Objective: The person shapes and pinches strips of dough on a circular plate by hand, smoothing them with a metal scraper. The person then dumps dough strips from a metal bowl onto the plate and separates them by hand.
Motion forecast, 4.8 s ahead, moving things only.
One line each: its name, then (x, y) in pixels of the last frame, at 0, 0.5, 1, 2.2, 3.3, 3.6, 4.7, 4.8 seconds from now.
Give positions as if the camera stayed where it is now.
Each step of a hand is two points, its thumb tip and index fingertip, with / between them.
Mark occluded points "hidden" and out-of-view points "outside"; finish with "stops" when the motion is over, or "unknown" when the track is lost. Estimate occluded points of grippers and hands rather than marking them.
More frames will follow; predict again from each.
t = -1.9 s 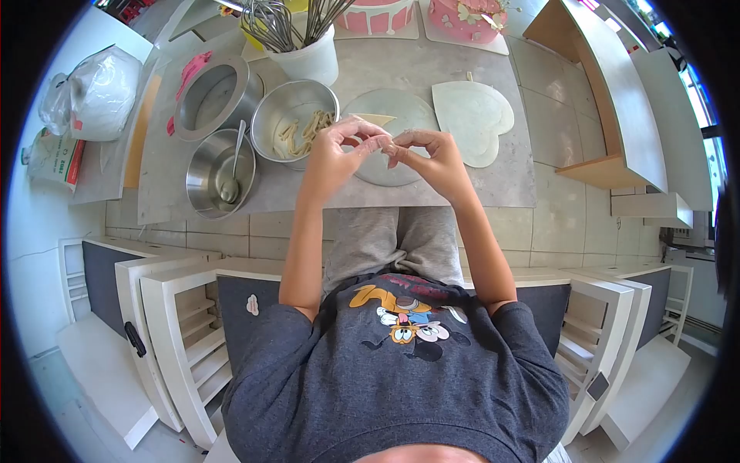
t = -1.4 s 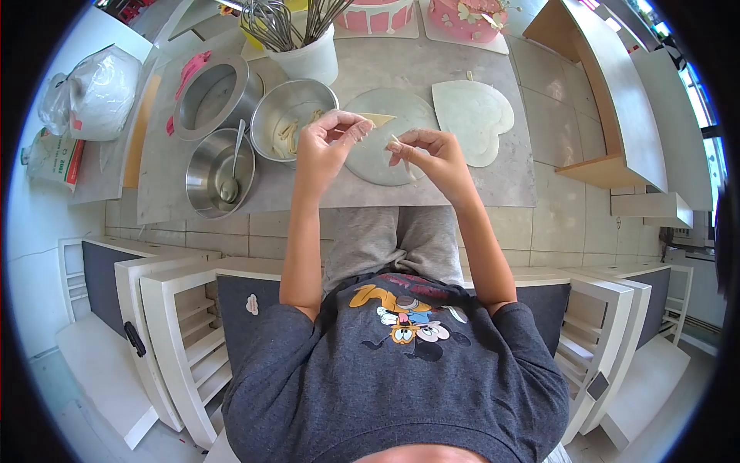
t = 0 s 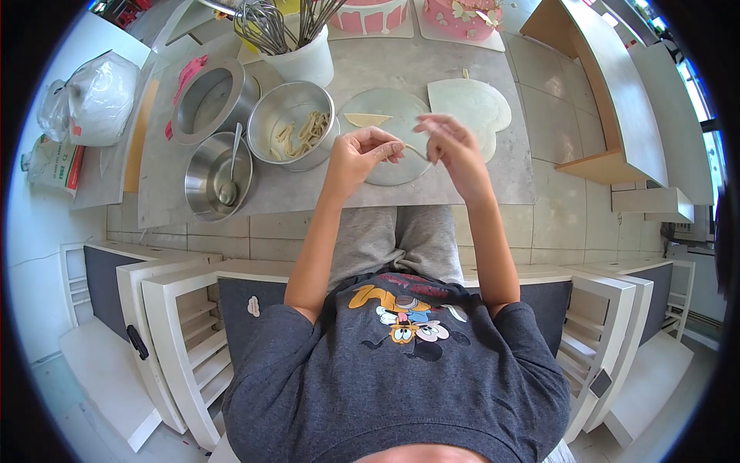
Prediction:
heart-shaped metal scraper: (472, 113) (472, 113) (472, 113) (472, 113) (469, 107) (492, 104) (362, 89) (357, 89)
flat wedge of dough: (367, 119) (367, 119) (367, 119) (367, 119) (397, 118) (402, 118) (385, 114) (383, 114)
thin dough strip: (413, 149) (394, 145) (380, 140) hidden hidden hidden hidden hidden
left hand: (398, 144)/(400, 144) (389, 135)/(389, 139) (364, 124)/(364, 126) (342, 115)/(342, 99) (399, 128)/(388, 102) (399, 130)/(393, 103) (386, 134)/(388, 118) (386, 135)/(388, 119)
right hand: (441, 121)/(432, 114) (403, 154)/(398, 156) (395, 160)/(391, 152) (442, 135)/(450, 127) (460, 140)/(493, 136) (467, 137)/(509, 138) (432, 137)/(437, 127) (430, 137)/(435, 127)

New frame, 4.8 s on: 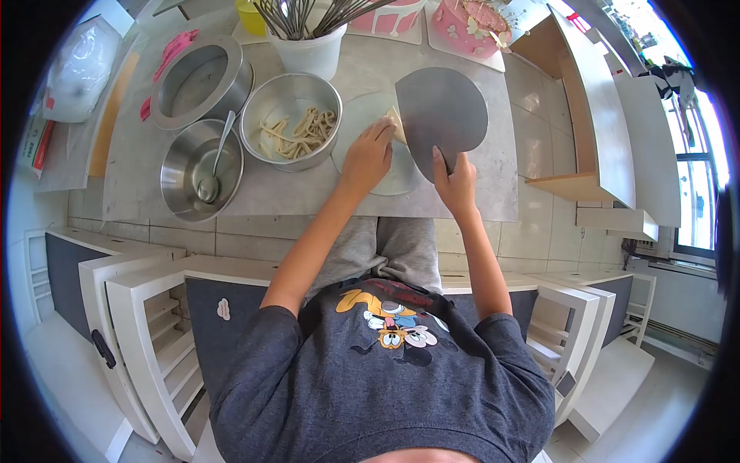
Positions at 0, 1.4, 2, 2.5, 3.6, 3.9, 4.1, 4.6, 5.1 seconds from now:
heart-shaped metal scraper: (442, 117) (408, 96) (419, 99) (423, 102) (481, 125) (490, 139) (479, 147) stops
flat wedge of dough: (395, 124) (385, 114) (387, 115) (391, 114) (419, 132) (412, 128) (416, 135) (442, 148) hidden
thin dough strip: hidden hidden hidden hidden (405, 127) (405, 127) (405, 133) (432, 144) (442, 134)
left hand: (389, 144)/(394, 127) (386, 142)/(394, 124) (387, 142)/(394, 125) (387, 144)/(394, 126) (393, 140)/(399, 127) (393, 120)/(385, 101) (403, 128)/(397, 108) (413, 127)/(409, 113) (438, 127)/(440, 131)
right hand: (437, 153)/(443, 144) (423, 129)/(424, 102) (430, 133)/(433, 113) (430, 139)/(435, 115) (472, 153)/(474, 153) (492, 157)/(491, 163) (495, 164)/(502, 173) (438, 139)/(432, 137) (447, 142)/(439, 139)

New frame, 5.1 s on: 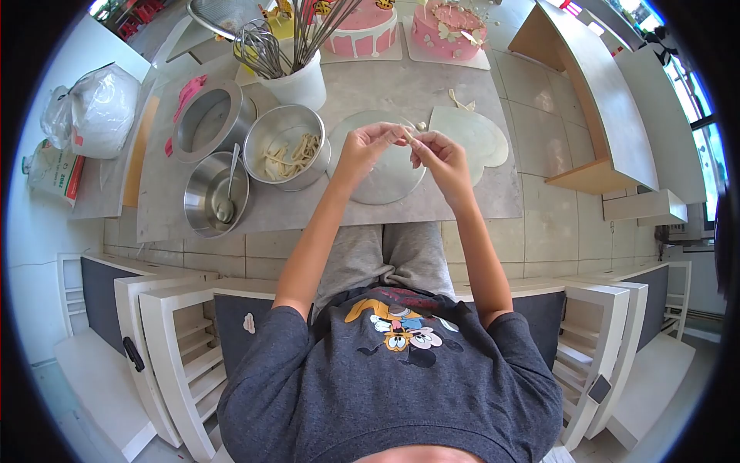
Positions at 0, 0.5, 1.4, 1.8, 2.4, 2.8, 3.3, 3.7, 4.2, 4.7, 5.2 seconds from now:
thin dough strip: (407, 135) (383, 140) (378, 147) (373, 146) (392, 159) (396, 161) (397, 155) (399, 155) (401, 155) (405, 153) (384, 150)
left hand: (401, 129)/(408, 133) (366, 120)/(374, 122) (371, 128)/(374, 127) (362, 127)/(366, 124) (386, 157)/(388, 157) stops
right hand: (415, 142)/(410, 142) (394, 156)/(390, 156) unknown

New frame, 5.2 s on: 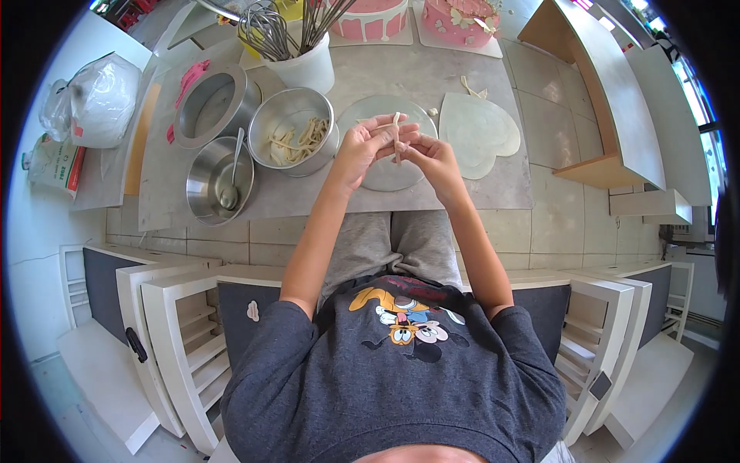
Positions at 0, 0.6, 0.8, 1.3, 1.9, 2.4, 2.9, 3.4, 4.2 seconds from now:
thin dough strip: (397, 135) (391, 131) (391, 132) (389, 134) (387, 134) (380, 114) (300, 118) hidden hidden
left hand: (397, 124)/(406, 118) (392, 125)/(398, 117) (391, 126)/(398, 119) (385, 122)/(394, 115) (382, 122)/(391, 114) (376, 117)/(386, 116) (300, 123)/(295, 118) (382, 160)/(381, 149) (308, 114)/(306, 112)
right hand: (399, 148)/(395, 139) (396, 145)/(393, 145) (395, 147)/(392, 145) (396, 150)/(392, 151) (395, 154)/(392, 155) (398, 149)/(393, 152) (450, 139)/(443, 140) (488, 152)/(513, 160) (496, 146)/(522, 144)

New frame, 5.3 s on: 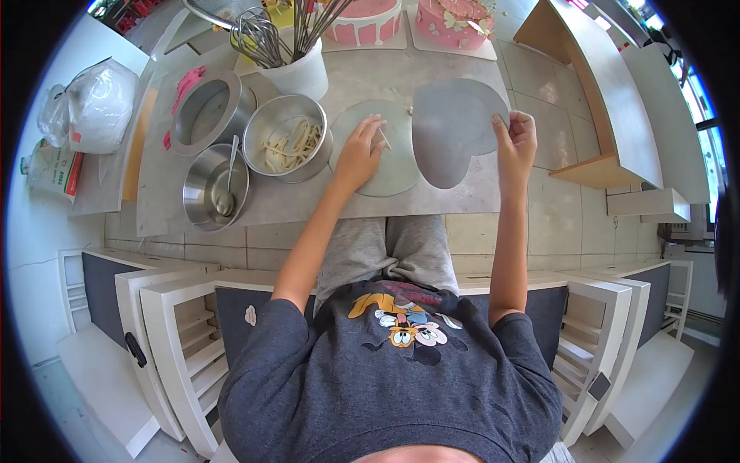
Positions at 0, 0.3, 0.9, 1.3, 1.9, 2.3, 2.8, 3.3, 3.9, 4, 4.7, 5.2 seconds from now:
heart-shaped metal scraper: (457, 127) (409, 139) (373, 122) (369, 121) (365, 106) (357, 110) (364, 116) (364, 115) (474, 152) stops
flat wedge of dough: (382, 134) (367, 132) (359, 131) (354, 128) (355, 134) (349, 130) (341, 125) (358, 128) (379, 132) (383, 131) (386, 133) (373, 143)
thin dough strip: hidden hidden hidden hidden hidden hidden hidden hidden hidden hidden (420, 128) (392, 142)
left hand: (382, 145)/(383, 124) (371, 157)/(370, 135) (369, 159)/(370, 136) (369, 160)/(370, 136) (371, 158)/(370, 137) (370, 157)/(370, 135) (369, 159)/(370, 136) (370, 158)/(373, 136) (381, 139)/(370, 118) (387, 140)/(377, 118) (375, 131)/(374, 125) (392, 134)/(398, 137)
right hand: (494, 118)/(503, 115) (437, 127)/(447, 115) (400, 120)/(408, 101) (392, 116)/(399, 97) (381, 80)/(387, 64) (371, 90)/(375, 74) (380, 102)/(384, 85) (376, 98)/(381, 81) (506, 137)/(516, 135) (502, 136)/(519, 131) (418, 138)/(414, 141) (400, 155)/(397, 155)

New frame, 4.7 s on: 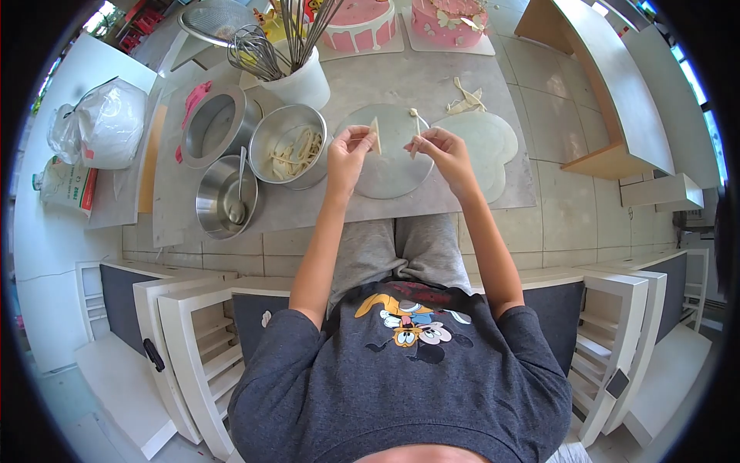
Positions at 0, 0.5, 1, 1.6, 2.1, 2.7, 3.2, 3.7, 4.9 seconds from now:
flat wedge of dough: (375, 135) (355, 145) (355, 145) (355, 145) hidden hidden hidden hidden hidden
thin dough strip: (417, 128) (391, 144) (384, 147) stops
left hand: (375, 134)/(374, 129) (390, 137)/(396, 139) (376, 131)/(381, 132) (366, 128)/(372, 129) (375, 136)/(381, 131) (368, 136)/(370, 126) (368, 135)/(369, 125) (368, 135)/(369, 123) (380, 134)/(395, 137)
right hand: (416, 139)/(413, 142) (400, 156)/(397, 156) (399, 164)/(397, 165) (399, 168)/(396, 167) (400, 165)/(396, 159) (399, 170)/(397, 162) (402, 172)/(398, 165) (402, 174)/(399, 166) (382, 162)/(385, 150)

